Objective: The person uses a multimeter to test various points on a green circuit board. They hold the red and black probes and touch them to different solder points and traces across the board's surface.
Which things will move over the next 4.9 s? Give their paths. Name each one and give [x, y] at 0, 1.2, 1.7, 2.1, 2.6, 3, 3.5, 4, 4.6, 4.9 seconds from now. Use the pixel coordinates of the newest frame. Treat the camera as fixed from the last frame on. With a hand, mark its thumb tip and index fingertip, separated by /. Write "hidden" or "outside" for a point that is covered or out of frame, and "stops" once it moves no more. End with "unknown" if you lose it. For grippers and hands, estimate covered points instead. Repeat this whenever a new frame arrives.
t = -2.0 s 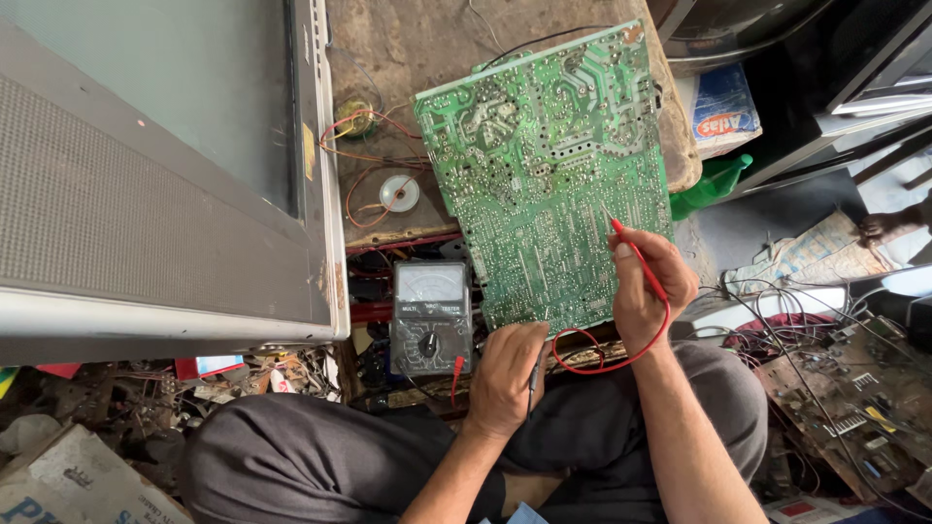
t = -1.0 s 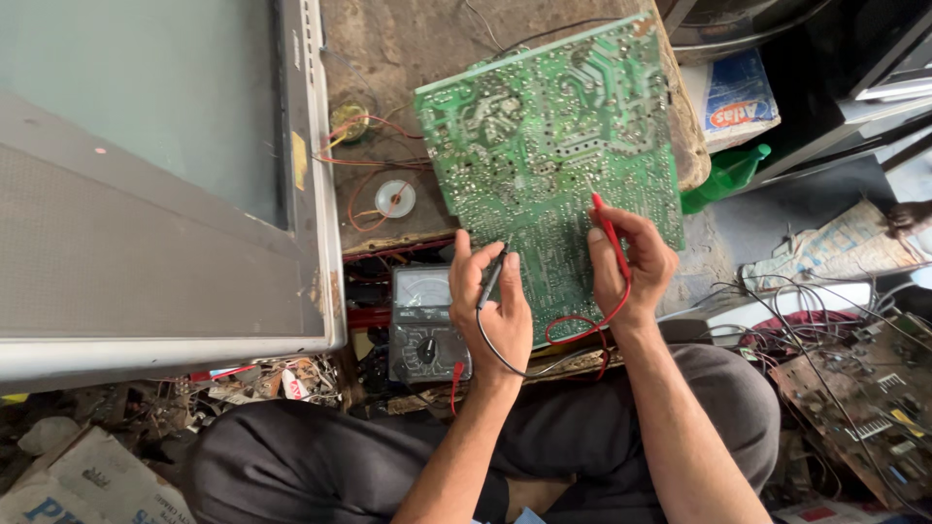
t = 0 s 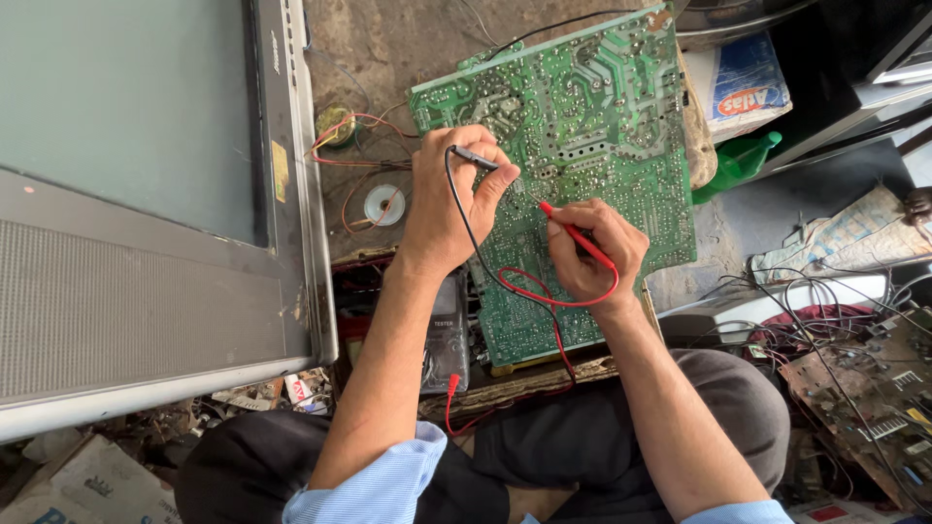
green circuit board: [562, 185] [559, 187] [557, 193] [549, 202] stops
red multimeter probe: [572, 231] [578, 233] [607, 331] [517, 415] [559, 389] [554, 385] stops
black multimeter probe: [478, 159] [494, 125] [505, 116] [512, 118] stops
left hand: [519, 170]/[501, 160] [523, 170]/[508, 152] [530, 164]/[512, 146] [533, 158]/[511, 140] [532, 162]/[508, 145] stops
right hand: [555, 217]/[563, 214] [564, 219]/[569, 218] [603, 334]/[607, 324] [509, 412]/[510, 410] [552, 377]/[553, 370] [545, 375]/[547, 365] stops

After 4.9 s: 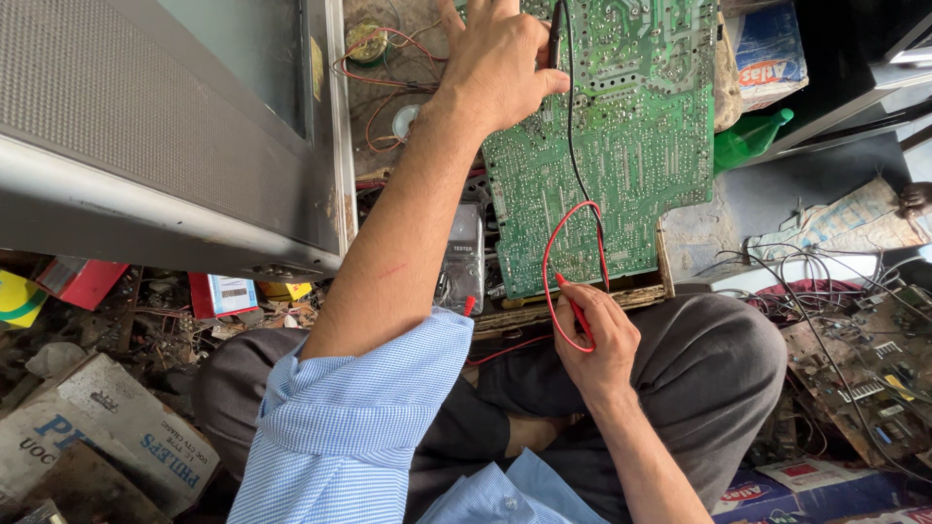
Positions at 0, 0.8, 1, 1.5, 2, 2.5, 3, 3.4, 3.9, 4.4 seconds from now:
red multimeter probe: [574, 306] [574, 305] [574, 305] [573, 307] [574, 315] [736, 356] [722, 344] [718, 336] [602, 134] [600, 149]
black multimeter probe: [555, 39] [556, 39] [557, 38] [556, 38] [558, 43] [532, 314] [531, 310] [531, 309] [541, 319] [542, 315]
left hand: [567, 85]/[544, 73] [570, 85]/[540, 74] [570, 87]/[539, 76] [570, 86]/[540, 77] [570, 89]/[543, 76] [554, 289]/[545, 279] [548, 289]/[540, 283] [545, 291]/[541, 285] [548, 297]/[546, 298] [549, 296]/[544, 298]
right hand: [565, 297]/[567, 285] [565, 296]/[568, 287] [566, 298]/[569, 288] [565, 297]/[569, 289] [561, 311]/[566, 295] [727, 337]/[732, 337] [708, 330]/[711, 326] [707, 314]/[708, 312] [586, 124]/[592, 113] [582, 142]/[589, 132]

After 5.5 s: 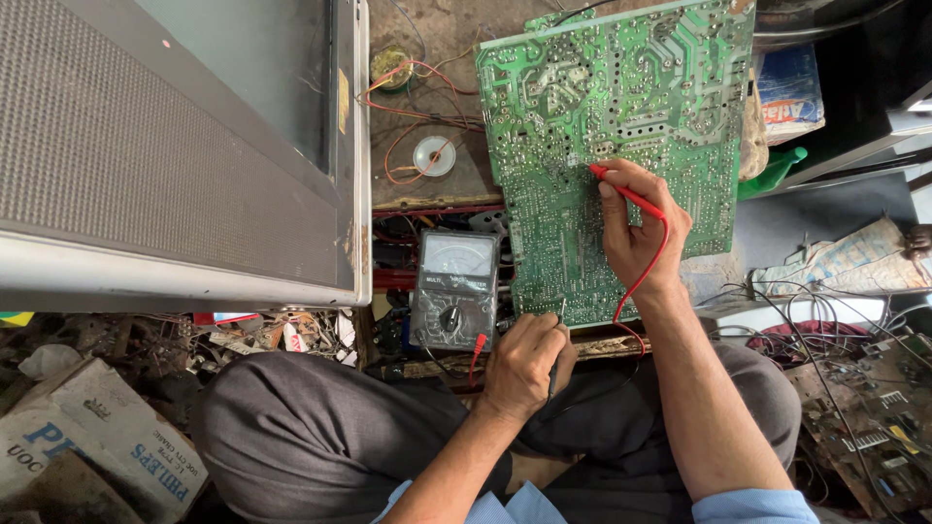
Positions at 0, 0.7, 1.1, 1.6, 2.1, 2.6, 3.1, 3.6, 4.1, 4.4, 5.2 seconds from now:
black multimeter probe: [556, 357] [556, 357] [556, 357] [556, 357] [555, 356] [552, 356] [551, 355] [546, 339] [545, 336] stops
left hand: [564, 337]/[559, 342] [563, 336]/[559, 341] [564, 337]/[560, 341] [565, 337]/[561, 342] [564, 337]/[560, 342] [564, 337]/[560, 340] [563, 339]/[559, 338] [560, 327]/[556, 305] stops

